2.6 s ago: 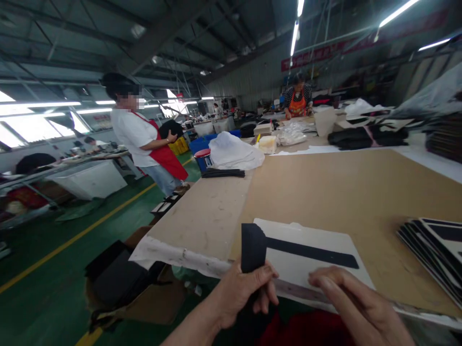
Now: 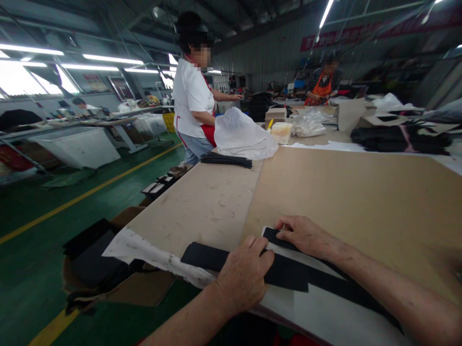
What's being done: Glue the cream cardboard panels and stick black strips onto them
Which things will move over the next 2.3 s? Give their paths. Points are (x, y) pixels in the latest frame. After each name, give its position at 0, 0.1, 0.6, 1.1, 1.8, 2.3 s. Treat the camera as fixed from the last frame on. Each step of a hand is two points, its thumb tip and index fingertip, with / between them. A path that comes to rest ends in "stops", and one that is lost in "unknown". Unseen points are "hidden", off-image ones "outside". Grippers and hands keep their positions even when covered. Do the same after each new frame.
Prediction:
bundle of black strips: (244, 266) (244, 266) (244, 262) (234, 260) (231, 261) (231, 257)
single black strip: (307, 252) (307, 251) (313, 252) (322, 255) (317, 249) (316, 249)
left hand: (265, 277)/(273, 259) (265, 276)/(271, 258) (269, 279)/(269, 259) (257, 269)/(272, 254) (250, 268)/(270, 251) (258, 264)/(272, 247)
right hand: (279, 235)/(277, 236) (279, 236)/(277, 237) (287, 238)/(281, 231) (387, 273)/(384, 277) (378, 262)/(382, 267) (380, 262)/(379, 268)

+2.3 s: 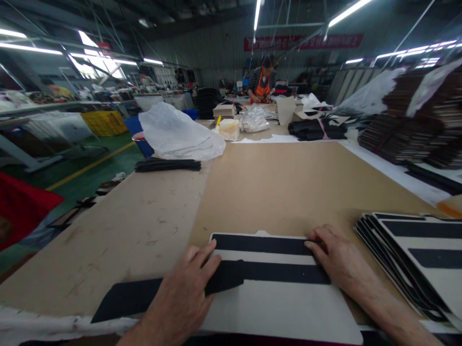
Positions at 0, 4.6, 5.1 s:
bundle of black strips: (170, 290) (407, 145) outside
left hand: (205, 284)/(221, 257) (322, 191)/(324, 187) (314, 190)/(319, 186)
right hand: (310, 240)/(311, 245) (431, 151)/(402, 166) outside

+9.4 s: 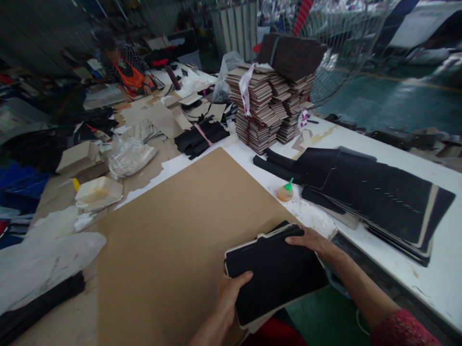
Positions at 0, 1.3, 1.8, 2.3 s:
stack of black and cream panels: (274, 274) (245, 235) (359, 287) outside
right hand: (288, 238)/(285, 227) (283, 252)/(284, 227) (381, 303)/(375, 283) outside

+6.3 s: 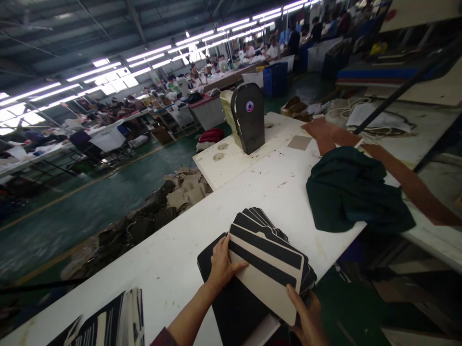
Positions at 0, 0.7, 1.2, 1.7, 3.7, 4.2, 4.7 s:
stack of black and cream panels: (235, 298) (235, 298) (235, 298) (235, 298) (235, 298) (235, 298) (245, 281)
stack of cream panels with black stripes: (266, 261) (271, 256) (270, 257) (285, 238) (291, 230) (292, 221) (292, 221)
left hand: (245, 261)/(229, 235) (243, 219)/(241, 219) (248, 230)/(248, 226) (268, 212)/(266, 209) unknown
right hand: (289, 282)/(295, 279) (291, 281)/(307, 285) (295, 278)/(310, 284) (313, 256)/(326, 259) (312, 263)/(334, 253) (281, 253)/(271, 244) (279, 250)/(274, 241)

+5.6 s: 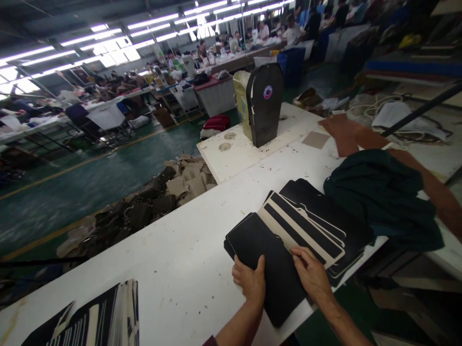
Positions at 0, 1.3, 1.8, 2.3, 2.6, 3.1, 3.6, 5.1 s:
stack of black and cream panels: (266, 264) (262, 252) hidden hidden hidden hidden hidden hidden
fanned pile of black panels: (90, 319) (90, 319) (90, 319) (90, 319) (90, 319) outside outside outside

